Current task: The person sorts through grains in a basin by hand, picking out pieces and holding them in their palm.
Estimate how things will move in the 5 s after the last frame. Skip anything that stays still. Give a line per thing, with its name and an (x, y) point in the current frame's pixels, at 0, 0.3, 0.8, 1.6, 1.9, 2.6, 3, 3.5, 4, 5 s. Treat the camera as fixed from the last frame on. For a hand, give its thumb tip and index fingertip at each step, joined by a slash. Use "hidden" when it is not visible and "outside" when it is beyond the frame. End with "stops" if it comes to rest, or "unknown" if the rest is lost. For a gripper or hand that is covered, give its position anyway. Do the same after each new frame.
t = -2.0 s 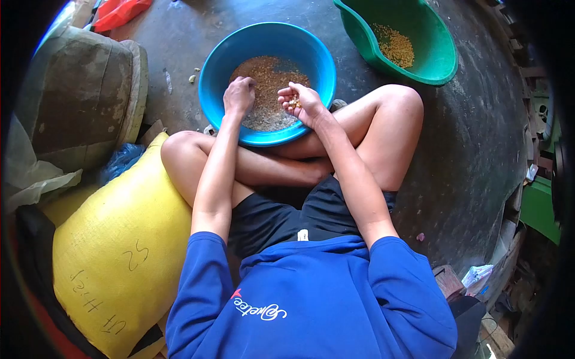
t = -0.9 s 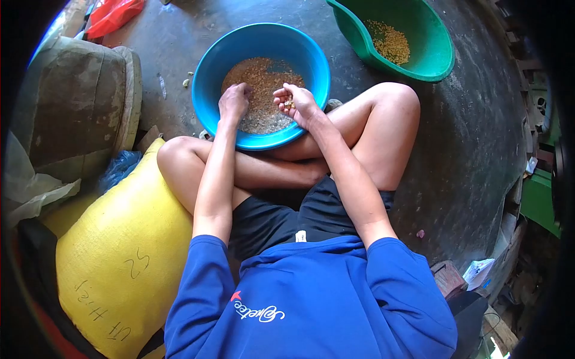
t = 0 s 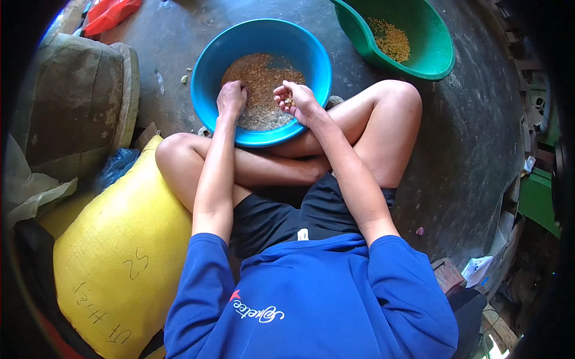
blue plastic basin: (261, 83) (261, 83) (261, 83) (261, 83) (261, 83) (261, 83) (262, 79) (264, 79) (260, 78) (244, 67)
handful of corn kernels: (288, 102) (288, 102) (288, 102) hidden hidden (250, 115) hidden hidden hidden hidden
left hand: (246, 88)/(245, 86) (249, 90)/(247, 89) (249, 81)/(247, 81) (250, 101)/(272, 88) (247, 99)/(266, 84) (236, 100)/(244, 88) (231, 100)/(230, 109) (225, 106)/(229, 103) (262, 128)/(269, 119) (231, 114)/(228, 106)
right hand: (284, 81)/(275, 93) (283, 81)/(274, 92) (283, 81)/(272, 92) (240, 111)/(242, 114) (242, 112)/(241, 111) (270, 116)/(262, 95) (281, 152)/(283, 146) (291, 148)/(290, 142) (272, 145)/(275, 145) (260, 138)/(255, 136)

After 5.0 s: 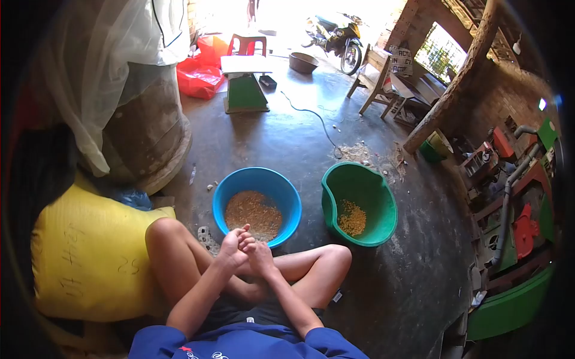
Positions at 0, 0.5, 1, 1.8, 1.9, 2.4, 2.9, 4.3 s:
blue plastic basin: (257, 207) (250, 212) (245, 213) (250, 217) stops
left hand: (245, 229)/(247, 225) (217, 157)/(220, 153) (206, 156)/(206, 151) (201, 141)/(202, 137) (200, 142)/(201, 138) (200, 145)/(204, 138) (204, 151)/(207, 143) (201, 151)/(205, 143)
right hand: (248, 252)/(246, 249) (254, 253)/(246, 248) (257, 250)/(246, 245) (239, 229)/(237, 229) (242, 223)/(240, 222) (237, 224)/(235, 223) (238, 230)/(235, 229) (232, 232)/(231, 230)

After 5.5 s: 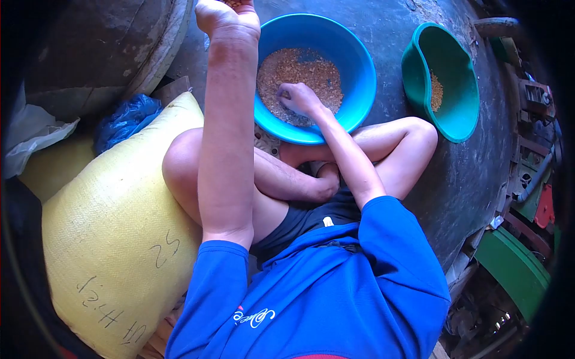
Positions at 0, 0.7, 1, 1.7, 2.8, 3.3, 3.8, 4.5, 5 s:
right hand: (282, 99)/(279, 94) (289, 96)/(288, 93) (295, 76)/(295, 79) (293, 91)/(290, 89) (301, 61)/(298, 61) (291, 68)/(294, 65) (305, 52)/(304, 58) (300, 62)/(289, 61) (286, 72)/(284, 67)

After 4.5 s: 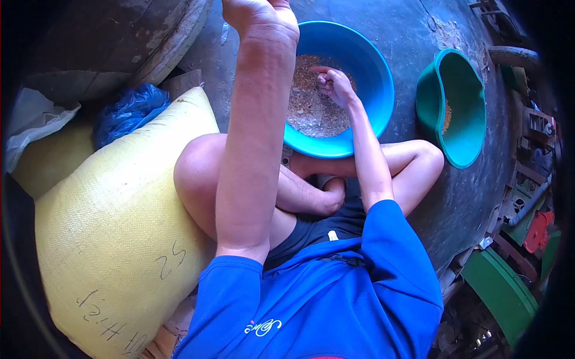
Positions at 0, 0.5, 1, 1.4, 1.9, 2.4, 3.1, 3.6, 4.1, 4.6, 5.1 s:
right hand: (321, 72)/(310, 68) (305, 79)/(303, 74) (322, 61)/(322, 69) (328, 76)/(328, 86) (331, 98)/(332, 97) (328, 79)/(324, 78) (323, 87)/(324, 84) (324, 77)/(321, 82) (317, 86)/(318, 83) (319, 83)/(319, 87) (320, 90)/(319, 90)

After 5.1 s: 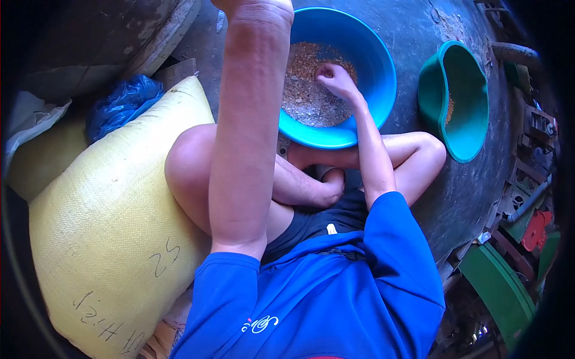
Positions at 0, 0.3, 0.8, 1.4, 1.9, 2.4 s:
right hand: (319, 79)/(318, 79) (317, 69)/(324, 77) (312, 85)/(313, 81) (316, 78)/(317, 77) (312, 75)/(326, 86) (316, 87)/(325, 100)

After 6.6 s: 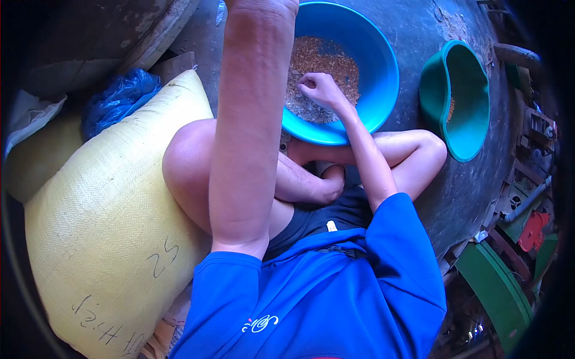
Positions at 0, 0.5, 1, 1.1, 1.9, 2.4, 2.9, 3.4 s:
handful of corn kernels: hidden hidden outside outside (354, 27) outside outside outside
right hand: (300, 86)/(301, 85) (299, 93)/(298, 89) (325, 78)/(326, 85) (352, 73)/(353, 85) (447, 32)/outside (335, 83)/(347, 78) (335, 80)/(331, 76) (305, 105)/(301, 101)

